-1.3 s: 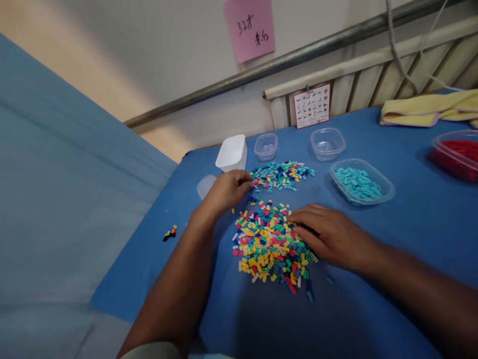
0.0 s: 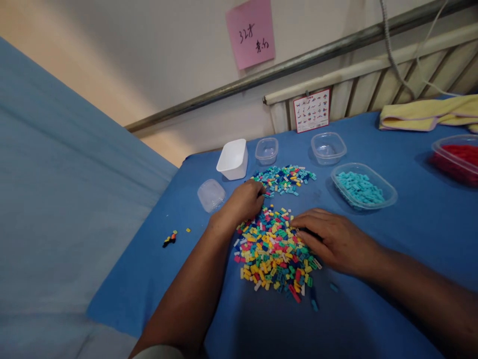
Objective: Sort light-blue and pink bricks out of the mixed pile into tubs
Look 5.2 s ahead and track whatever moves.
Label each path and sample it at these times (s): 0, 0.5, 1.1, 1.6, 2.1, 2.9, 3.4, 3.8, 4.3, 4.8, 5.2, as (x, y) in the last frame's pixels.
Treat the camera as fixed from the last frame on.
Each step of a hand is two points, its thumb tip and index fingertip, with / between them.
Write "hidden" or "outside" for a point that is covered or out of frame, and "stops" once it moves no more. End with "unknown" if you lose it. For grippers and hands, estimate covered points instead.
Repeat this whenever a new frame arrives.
left hand: (260, 197)/(265, 198) (263, 202)/(270, 199) (274, 200)/(279, 198) (278, 201)/(284, 196) (277, 200)/(287, 194) (284, 201)/(293, 196) (284, 203)/(293, 195) (282, 202)/(290, 200) (279, 200)/(290, 201) (276, 197)/(283, 201) (283, 199)/(289, 202)

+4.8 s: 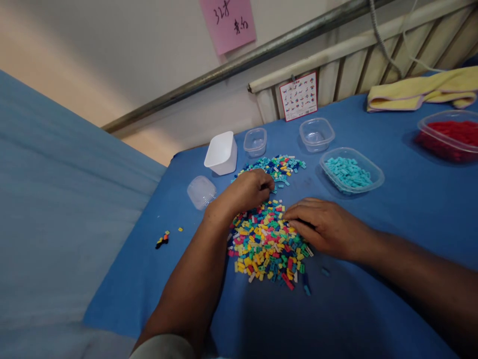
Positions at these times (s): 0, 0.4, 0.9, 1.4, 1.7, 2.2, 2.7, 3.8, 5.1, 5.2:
left hand: (265, 190)/(273, 193) (273, 192)/(279, 194) (272, 187)/(275, 186) (341, 162)/(349, 163) (351, 160)/(365, 159) (273, 181)/(285, 177) (272, 180)/(281, 178) (276, 194)/(285, 184) (283, 191)/(291, 193) (284, 192)/(292, 196)

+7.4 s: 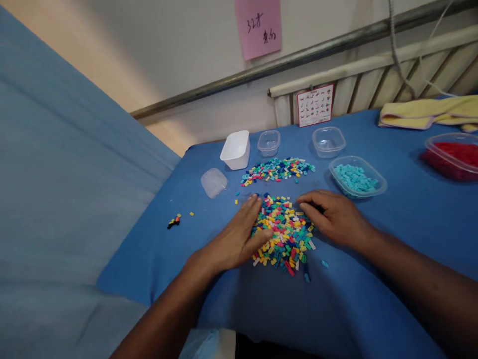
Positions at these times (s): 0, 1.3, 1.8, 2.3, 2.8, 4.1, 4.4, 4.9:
large pile of multicolored bricks: (282, 234) (271, 233) stops
left hand: (271, 234)/(261, 201) (245, 184)/(255, 175) (275, 185)/(268, 169) (309, 171)/(310, 158) (291, 182)/(296, 171) (280, 202)/(272, 183) (258, 194)/(257, 179) (247, 196)/(252, 189)

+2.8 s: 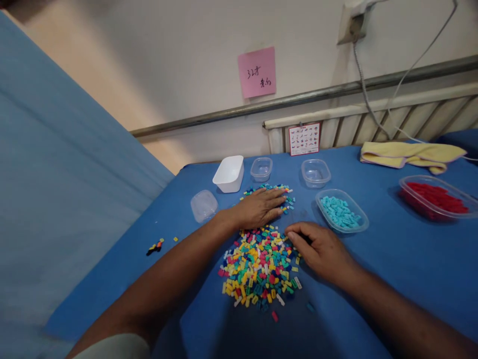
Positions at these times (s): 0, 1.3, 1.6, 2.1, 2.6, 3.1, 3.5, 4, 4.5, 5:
left hand: (284, 213)/(289, 200) (271, 234)/(265, 211) (249, 224)/(251, 207) (239, 225)/(245, 217) (243, 228)/(250, 224) (246, 226)/(250, 226) (238, 228)/(239, 228) (240, 214)/(246, 214) (234, 220)/(244, 217) (238, 218)/(241, 222)
right hand: (291, 234)/(285, 238) (292, 237)/(286, 237) (292, 239)/(286, 237) (293, 240)/(288, 239) stops

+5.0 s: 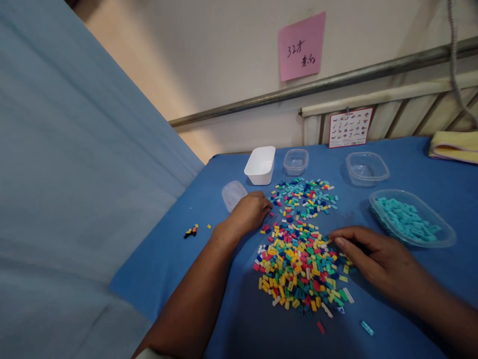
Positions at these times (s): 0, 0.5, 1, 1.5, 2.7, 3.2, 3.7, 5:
left hand: (269, 209)/(271, 213) (269, 211)/(272, 215) (271, 209)/(269, 213) (266, 208)/(267, 214) (371, 194)/(378, 197) (321, 187)/(324, 191) (288, 211)/(291, 205) (297, 211)/(298, 217)
right hand: (337, 244)/(328, 237) (337, 244)/(329, 240) (336, 243)/(328, 240) (336, 241)/(326, 237) (336, 231)/(327, 234) (335, 234)/(326, 236) stops

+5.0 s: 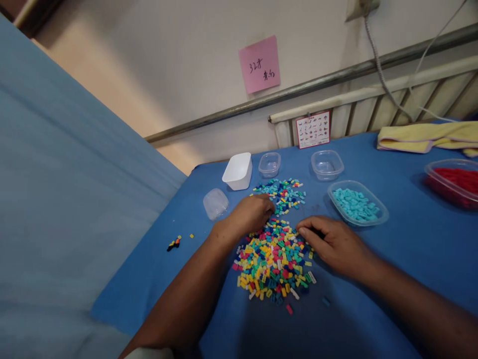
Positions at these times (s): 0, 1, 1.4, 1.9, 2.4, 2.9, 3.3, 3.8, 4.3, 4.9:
left hand: (271, 213)/(274, 217) (267, 204)/(270, 200) (265, 209)/(271, 209) (266, 215)/(272, 206) (265, 214)/(273, 212) (267, 214)/(274, 215) (268, 212)/(274, 209) (349, 188)/(362, 188) (344, 177)/(356, 176) (240, 198)/(245, 197)

